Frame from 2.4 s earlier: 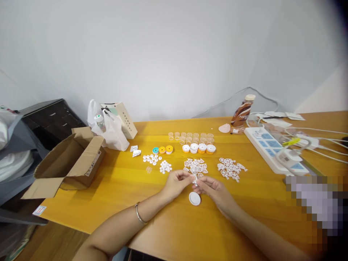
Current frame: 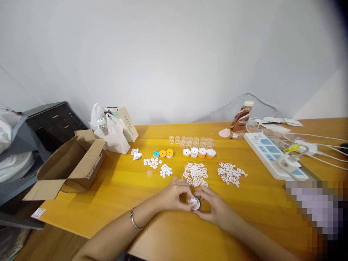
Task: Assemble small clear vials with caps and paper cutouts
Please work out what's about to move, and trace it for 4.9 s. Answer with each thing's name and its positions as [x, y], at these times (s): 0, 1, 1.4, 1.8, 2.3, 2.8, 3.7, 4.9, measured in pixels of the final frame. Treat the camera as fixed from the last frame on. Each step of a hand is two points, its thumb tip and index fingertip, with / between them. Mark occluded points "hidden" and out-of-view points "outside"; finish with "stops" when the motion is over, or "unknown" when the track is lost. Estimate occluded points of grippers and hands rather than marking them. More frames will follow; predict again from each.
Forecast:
white and orange round cap: [195, 204] [197, 196] [201, 181] [197, 169] [200, 172] [200, 174] [203, 176] [201, 171]
white printed paper cutout: [192, 202] [196, 195] [199, 176] [197, 163] [197, 164] [198, 165] [201, 166] [198, 160]
clear plastic vial: [171, 139] [172, 140] [180, 141] [192, 150] [197, 159] [198, 161] [202, 163] [199, 159]
left hand: [195, 206]/[192, 200] [174, 137]/[172, 134] [181, 142]/[182, 135] [195, 159]/[198, 143] [199, 169]/[202, 155] [197, 168]/[203, 156] [201, 165]/[210, 153] [202, 160]/[198, 151]
right hand: [195, 208]/[193, 203] [196, 205]/[194, 191] [201, 188]/[196, 177] [196, 177]/[189, 166] [197, 179]/[192, 173] [198, 179]/[194, 175] [204, 178]/[200, 177] [198, 174]/[194, 170]

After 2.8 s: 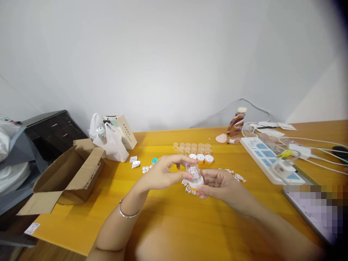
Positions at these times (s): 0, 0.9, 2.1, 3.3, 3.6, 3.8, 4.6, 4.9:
white and orange round cap: [196, 183] [199, 185] [197, 180] [201, 182] [201, 182] [201, 183] [200, 176] [198, 180]
left hand: [193, 177]/[199, 164] [196, 174]/[205, 161] [198, 168]/[194, 159] [191, 166]/[199, 152] [198, 170]/[199, 161] [194, 166]/[203, 160] [199, 172]/[193, 160] [194, 174]/[203, 163]
right hand: [195, 188]/[191, 183] [200, 187]/[197, 186] [195, 182]/[191, 178] [201, 178]/[199, 185] [201, 181]/[198, 185] [203, 179]/[199, 184] [196, 180]/[190, 174] [194, 182]/[188, 173]

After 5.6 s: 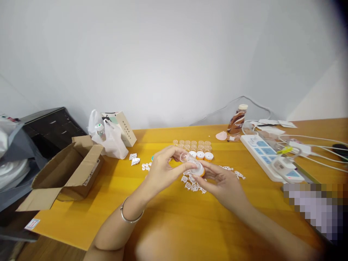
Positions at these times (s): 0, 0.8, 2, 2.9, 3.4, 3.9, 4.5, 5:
white and orange round cap: [198, 170] [198, 182] [199, 176] [199, 175] [199, 178] [196, 169] [205, 177] [200, 172]
white printed paper cutout: [192, 162] [194, 171] [195, 166] [196, 163] [195, 167] [194, 160] [199, 166] [197, 164]
clear plastic vial: [189, 160] [193, 170] [196, 165] [197, 163] [195, 167] [194, 159] [200, 165] [196, 163]
left hand: [195, 166]/[189, 159] [192, 174]/[206, 160] [192, 161]/[196, 148] [183, 150]/[200, 153] [195, 166]/[200, 164] [197, 171]/[204, 164] [203, 176]/[209, 167] [203, 175]/[207, 171]
right hand: [194, 176]/[190, 164] [198, 181]/[193, 183] [196, 176]/[192, 173] [197, 175]/[193, 175] [198, 180]/[193, 176] [197, 170]/[191, 169] [212, 167]/[201, 170] [202, 176]/[189, 171]

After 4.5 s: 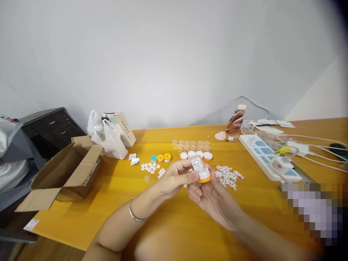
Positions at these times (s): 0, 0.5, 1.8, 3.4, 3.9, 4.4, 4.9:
white and orange round cap: [204, 177] [198, 172] [235, 147] [232, 148] stops
clear plastic vial: [198, 165] [194, 163] [237, 142] [234, 144] stops
small white plastic disc: hidden hidden hidden hidden [143, 166] [184, 194] [188, 204]
left hand: [201, 176]/[208, 167] [201, 174]/[205, 170] [205, 259]/[215, 220] [141, 163]/[143, 162] [143, 168]/[143, 168] [183, 194]/[183, 194] [188, 203]/[187, 202]
right hand: [211, 167]/[199, 170] [201, 176]/[188, 171] [236, 143]/[234, 140] [206, 230]/[193, 211] [205, 232]/[192, 212] [205, 231]/[193, 208] [205, 230]/[193, 206]

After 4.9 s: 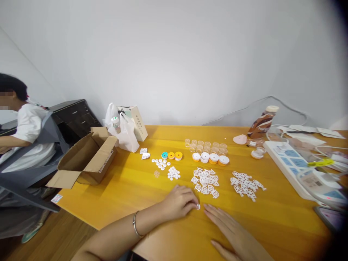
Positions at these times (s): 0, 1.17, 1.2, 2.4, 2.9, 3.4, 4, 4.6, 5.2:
teal round cap: [165, 155] [165, 154] [165, 154] [201, 208] stops
left hand: [199, 206]/[198, 205] [166, 156]/[165, 152] [166, 156]/[165, 151] [205, 221]/[202, 203] [191, 199]/[192, 184] [154, 175]/[154, 173] stops
right hand: [215, 237]/[204, 210] [216, 238]/[204, 213] [216, 238]/[204, 213] [207, 211]/[200, 206] [207, 214]/[202, 207] [207, 213]/[203, 208] stops

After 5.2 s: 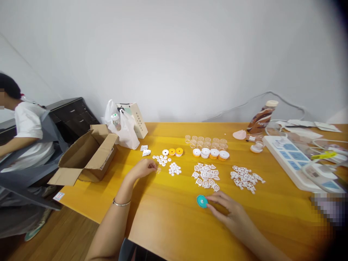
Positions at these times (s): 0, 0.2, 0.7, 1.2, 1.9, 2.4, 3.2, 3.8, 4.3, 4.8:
tiny clear plastic piece: hidden hidden [158, 170] [203, 195] [206, 198] [204, 197] [202, 197] [202, 198] stops
left hand: [155, 169]/[156, 170] [156, 171]/[156, 171] [156, 171]/[156, 173] [203, 195]/[200, 196] [206, 201]/[206, 196] [203, 201]/[203, 198] [202, 201]/[203, 199] [198, 204]/[204, 200] [197, 207]/[204, 202] [197, 206]/[202, 204]

